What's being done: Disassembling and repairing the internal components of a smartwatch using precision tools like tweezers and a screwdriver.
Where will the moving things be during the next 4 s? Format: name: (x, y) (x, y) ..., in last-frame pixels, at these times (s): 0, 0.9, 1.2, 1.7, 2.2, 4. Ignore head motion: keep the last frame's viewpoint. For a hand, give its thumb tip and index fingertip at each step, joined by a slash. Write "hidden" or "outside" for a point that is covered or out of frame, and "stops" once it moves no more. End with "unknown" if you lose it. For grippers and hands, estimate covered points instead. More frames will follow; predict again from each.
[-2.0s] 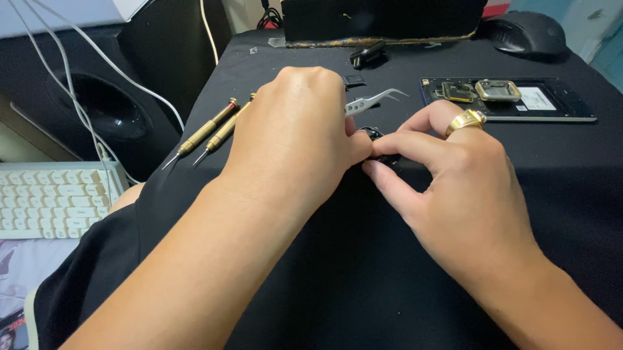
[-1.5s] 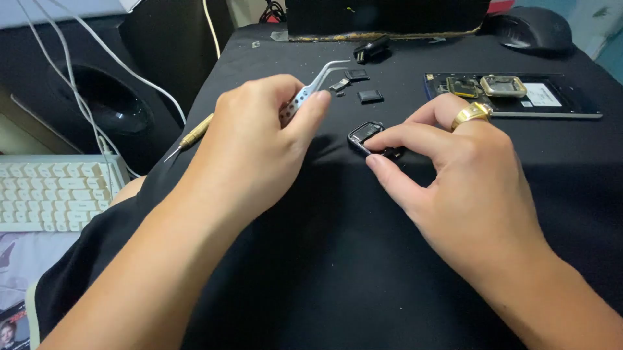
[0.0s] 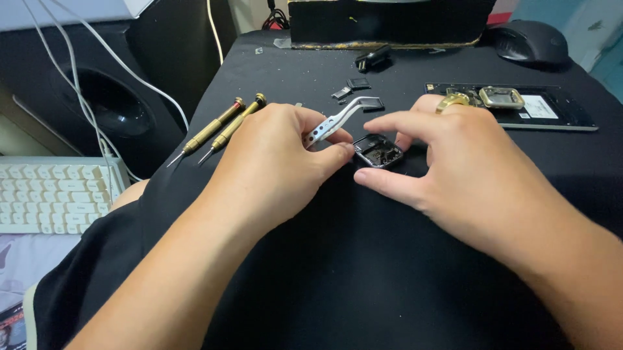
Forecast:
curved metal tweezers: (329, 125) (329, 120) (348, 135) (360, 136) (368, 112) (396, 118)
open dark smartwatch body: (378, 151) (391, 158) (399, 166) (421, 174) (433, 165) (431, 176)
left hand: (345, 145)/(350, 154) (360, 143)/(323, 180) (381, 161)/(349, 203) (397, 163)/(335, 210) (398, 152)/(394, 191) (399, 159)/(349, 193)
right hand: (363, 180)/(366, 130) (365, 192)/(398, 154) (368, 207)/(409, 154) (437, 146)/(401, 167) (439, 142)/(432, 155) (430, 150)/(418, 163)

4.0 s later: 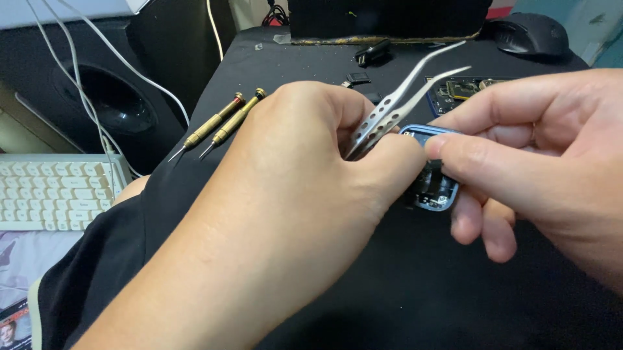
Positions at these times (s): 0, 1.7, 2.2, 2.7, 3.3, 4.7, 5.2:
curved metal tweezers: (394, 107) (340, 86) (342, 112) (236, 69) (251, 82) stops
open dark smartwatch body: (430, 167) (408, 130) (408, 130) (386, 140) (385, 143) (380, 145) (380, 146)
brass screwdriver with red band: (208, 125) (208, 125) (208, 125) (208, 125) (214, 122) (205, 76) (210, 84)
left hand: (398, 150)/(347, 182) (375, 121)/(346, 149) (381, 125)/(381, 153) (214, 81)/(245, 64) (213, 119)/(215, 128) (216, 82)/(205, 65) (218, 86)/(207, 71)

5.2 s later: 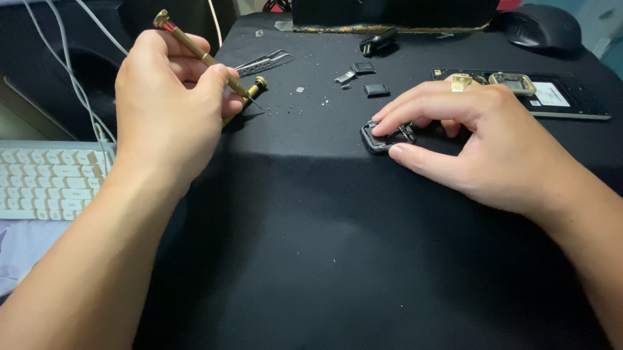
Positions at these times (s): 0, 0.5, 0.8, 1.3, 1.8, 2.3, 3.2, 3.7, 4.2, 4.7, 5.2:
brass screwdriver with red band: (209, 60) (210, 57) (212, 51) (321, 63) (360, 67) (359, 65) (355, 32) (362, 42) (373, 42) stops
left hand: (218, 69)/(206, 53) (216, 69)/(206, 51) (221, 64)/(209, 45) (320, 65)/(276, 28) (358, 68)/(305, 35) (359, 66)/(308, 27) (348, 62)/outside (355, 68)/outside (363, 75)/outside (356, 75)/outside (365, 79)/outside
right hand: (391, 153)/(377, 140) (392, 152)/(377, 139) (392, 153)/(377, 140) (389, 146)/(375, 140) (389, 133)/(382, 133) (390, 133)/(381, 134) (382, 159)/(373, 141) stops

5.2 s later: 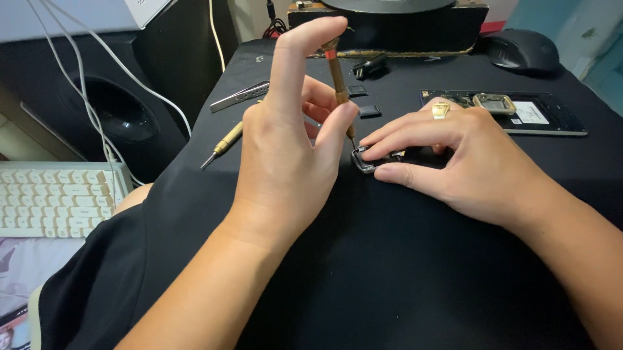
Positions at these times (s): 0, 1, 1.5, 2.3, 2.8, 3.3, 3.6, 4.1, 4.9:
brass screwdriver with red band: (341, 91) (269, 89) (296, 103) (219, 87) (221, 73) (250, 74) (251, 78) (305, 73) (337, 89)
left hand: (351, 106)/(337, 27) (280, 98)/(229, 31) (308, 112)/(259, 43) (226, 94)/(178, 34) (224, 78)/(187, 26) (260, 78)/(229, 33) (259, 81)/(233, 36) (312, 76)/(286, 32) (344, 101)/(320, 37)
right hand: (375, 177)/(366, 160) (377, 179)/(373, 159) (376, 178)/(381, 168) (378, 172)/(376, 171) (380, 170)/(387, 136) (381, 169)/(379, 133) (382, 170)/(373, 138) (384, 148)/(379, 130) (390, 137)/(398, 143)

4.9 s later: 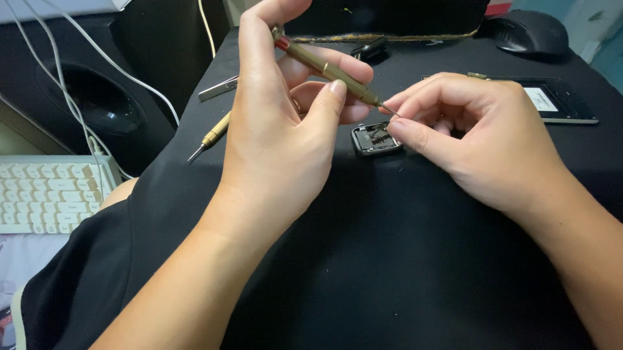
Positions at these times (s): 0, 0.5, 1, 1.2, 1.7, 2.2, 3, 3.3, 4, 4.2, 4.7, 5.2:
brass screwdriver with red band: (333, 73) (331, 73) (320, 69) (238, 32) (241, 48) (227, 57) (224, 80) (223, 75) (226, 73) (226, 77) (287, 60) (333, 76)
left hand: (341, 86)/(313, 13) (339, 86)/(313, 12) (325, 79)/(298, 17) (248, 41)/(225, 12) (249, 49)/(236, 28) (231, 44)/(206, 22) (231, 77)/(212, 64) (231, 72)/(212, 60) (235, 70)/(215, 55) (235, 73)/(216, 60) (290, 65)/(277, 41) (327, 80)/(319, 55)
right hand: (392, 127)/(399, 133) (392, 127)/(401, 133) (387, 132)/(388, 118) (388, 136)/(384, 119) (394, 132)/(383, 122) (395, 130)/(384, 125) (395, 130)/(384, 124) (396, 129)/(384, 124) (394, 129)/(385, 124) (394, 129)/(385, 124) (389, 128)/(382, 119) (394, 132)/(398, 127)

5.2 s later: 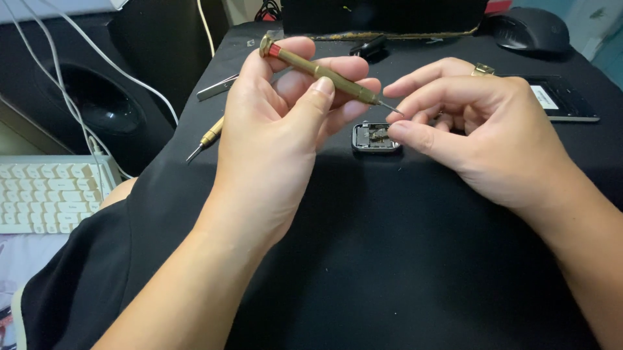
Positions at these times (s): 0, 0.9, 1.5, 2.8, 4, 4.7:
brass screwdriver with red band: (329, 76) (329, 79) (328, 80) (312, 77) (323, 85) (326, 85)
left hand: (323, 80)/(315, 55) (326, 83)/(318, 57) (328, 83)/(316, 58) (332, 82)/(286, 11) (335, 92)/(306, 16) (338, 92)/(309, 18)
right hand: (391, 131)/(396, 127) (391, 129)/(399, 133) (390, 132)/(399, 135) (380, 161)/(373, 137) stops

